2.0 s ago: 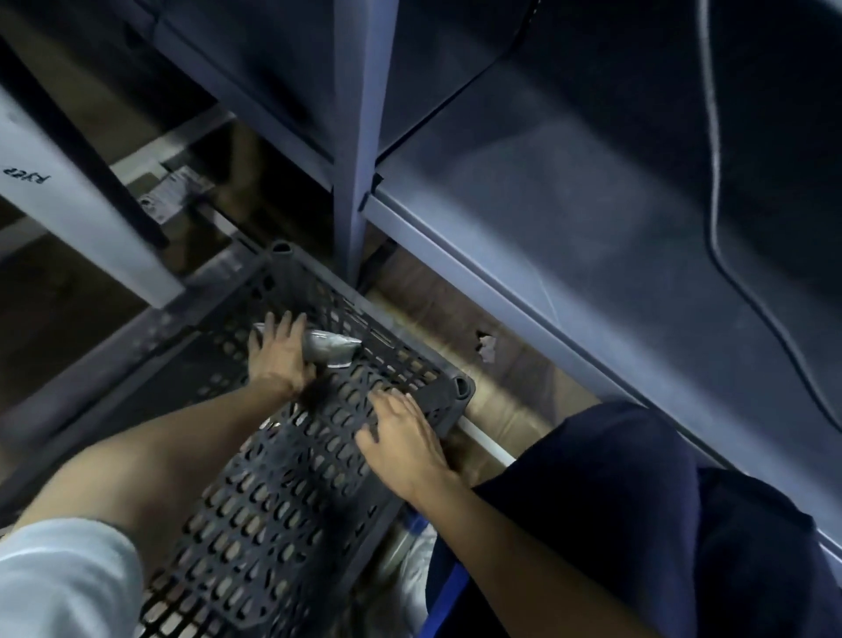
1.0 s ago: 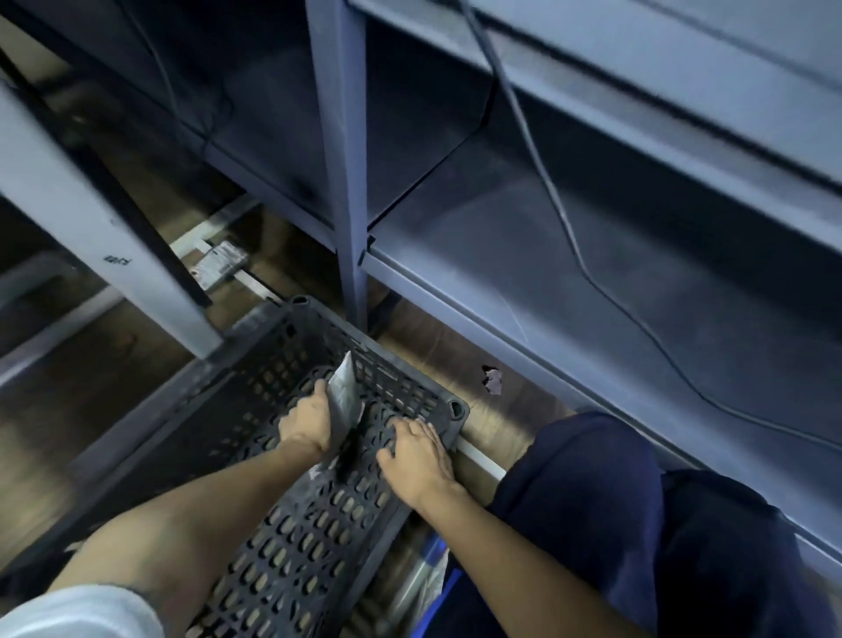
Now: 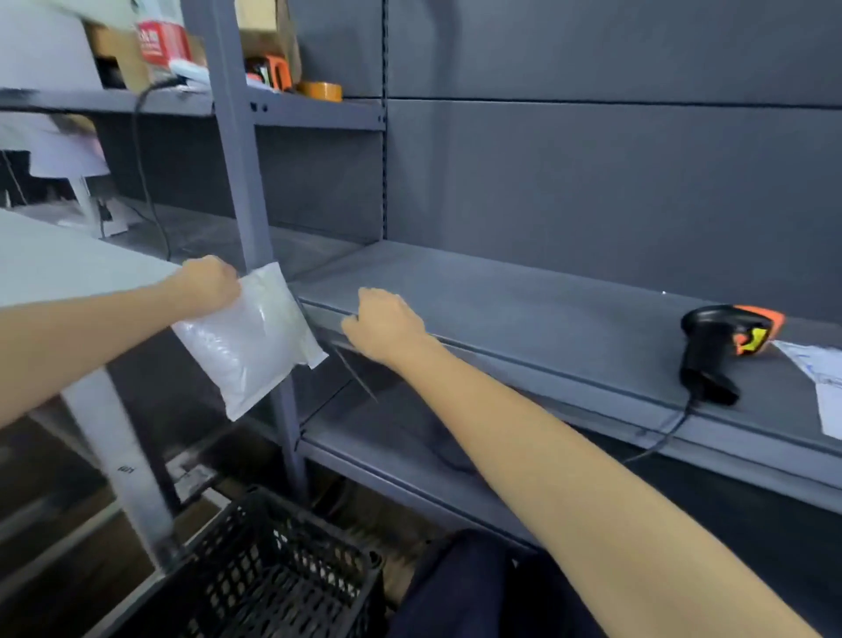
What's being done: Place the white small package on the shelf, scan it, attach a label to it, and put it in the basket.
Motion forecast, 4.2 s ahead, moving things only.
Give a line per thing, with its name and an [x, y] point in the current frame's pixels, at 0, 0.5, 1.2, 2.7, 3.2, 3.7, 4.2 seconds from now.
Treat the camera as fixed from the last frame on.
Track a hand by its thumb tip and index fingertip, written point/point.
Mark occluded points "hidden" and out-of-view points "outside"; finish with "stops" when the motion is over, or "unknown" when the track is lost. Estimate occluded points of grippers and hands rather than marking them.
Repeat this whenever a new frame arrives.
small white bubble mailer package: [250, 338] [441, 267] [644, 247] [598, 262] [610, 273] [620, 286] [619, 275]
black and orange barcode scanner: [721, 342] [721, 342] [721, 342] [721, 342] [721, 342] [735, 330] [755, 313]
left hand: [222, 279]/[222, 291] [404, 225]/[415, 236] [607, 261]/[640, 239] [550, 255]/[579, 221] [590, 294]/[529, 245] [583, 325]/[570, 274] [585, 311]/[570, 262]
right hand: [355, 315]/[365, 306] [548, 291]/[554, 287] [711, 176]/[643, 222] [615, 267]/[643, 214] [622, 277]/[637, 275] [688, 336]/[751, 343] [688, 331]/[697, 334]

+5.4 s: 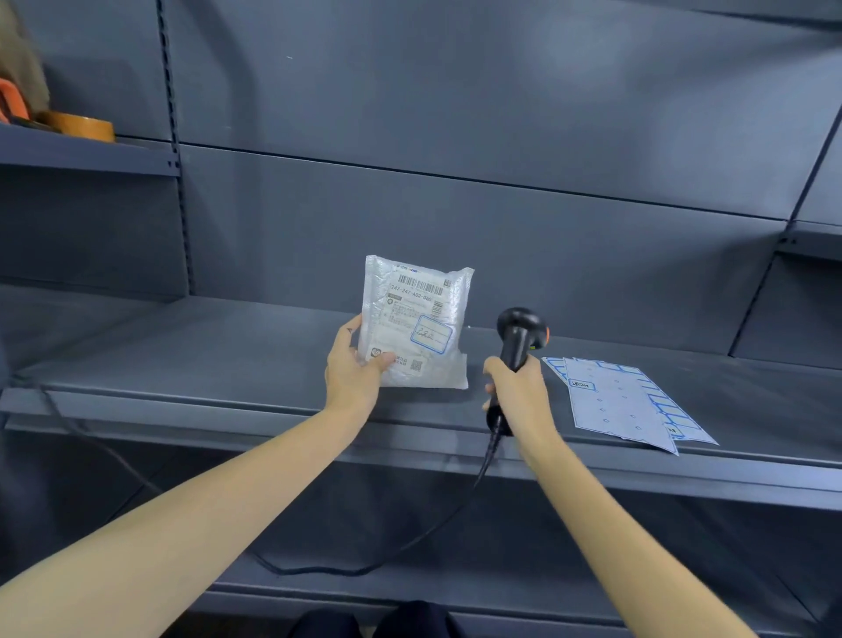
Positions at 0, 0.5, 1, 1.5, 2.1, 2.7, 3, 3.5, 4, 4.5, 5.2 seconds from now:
small white bubble mailer package: [414, 324] [410, 353] [409, 369] [409, 370] [369, 362] [369, 362] [369, 362] [369, 362] [369, 362] [369, 362] [401, 374]
black and orange barcode scanner: [516, 351] [518, 360] [504, 366] stops
white label backing sheet: [617, 404] [617, 404] [614, 408] [630, 414] [494, 330] [428, 404] [424, 409] [406, 389] [287, 366] [283, 368] [533, 316]
small blue-bordered label sticker: [583, 385] [583, 385] [583, 385] [592, 391] [460, 309] [418, 345] [412, 344] [417, 329] [419, 344] [398, 361] [410, 359]
left hand: [393, 356]/[370, 317] [383, 366]/[374, 351] [380, 379]/[368, 369] [370, 374]/[357, 349] [422, 328]/[424, 337] [407, 367]/[418, 358] [406, 363]/[414, 353] [377, 364]/[388, 344] [244, 350]/[251, 323] [240, 355]/[243, 328] [378, 332]/[348, 320]
right hand: [488, 363]/[497, 364] [494, 382]/[513, 379] [613, 395]/[626, 395] [615, 412]/[658, 418] [505, 338]/[540, 316] [418, 362]/[422, 339] [414, 340]/[411, 336] [430, 326]/[425, 327] [429, 343]/[423, 348] [407, 351]/[432, 383] [560, 307]/[561, 289]

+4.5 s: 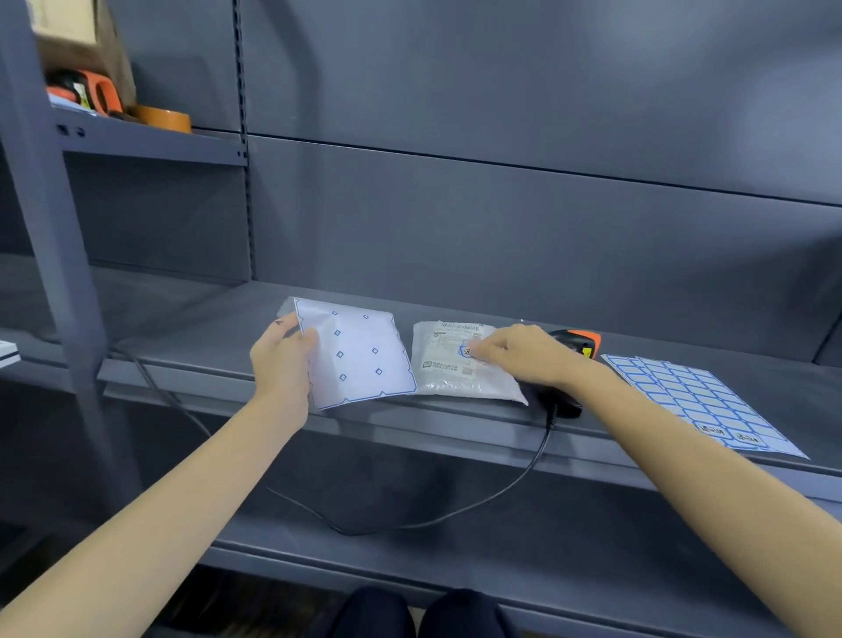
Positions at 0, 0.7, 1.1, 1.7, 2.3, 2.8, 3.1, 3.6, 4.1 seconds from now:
small white bubble mailer package: [460, 360] [481, 363] [488, 361] [635, 343] outside outside outside outside outside
white label backing sheet: [350, 353] [602, 310] [674, 397] stops
small blue-bordered label sticker: [470, 350] [472, 349] [478, 350] [594, 331] outside outside outside outside outside
left hand: [312, 338]/[315, 312] [442, 321]/[411, 307] [457, 360]/[406, 342] [558, 345]/[532, 310] outside outside outside outside outside
right hand: [470, 341]/[495, 374] [635, 301]/[636, 282] [707, 404]/[719, 404] [769, 412]/[786, 410] outside outside outside outside outside

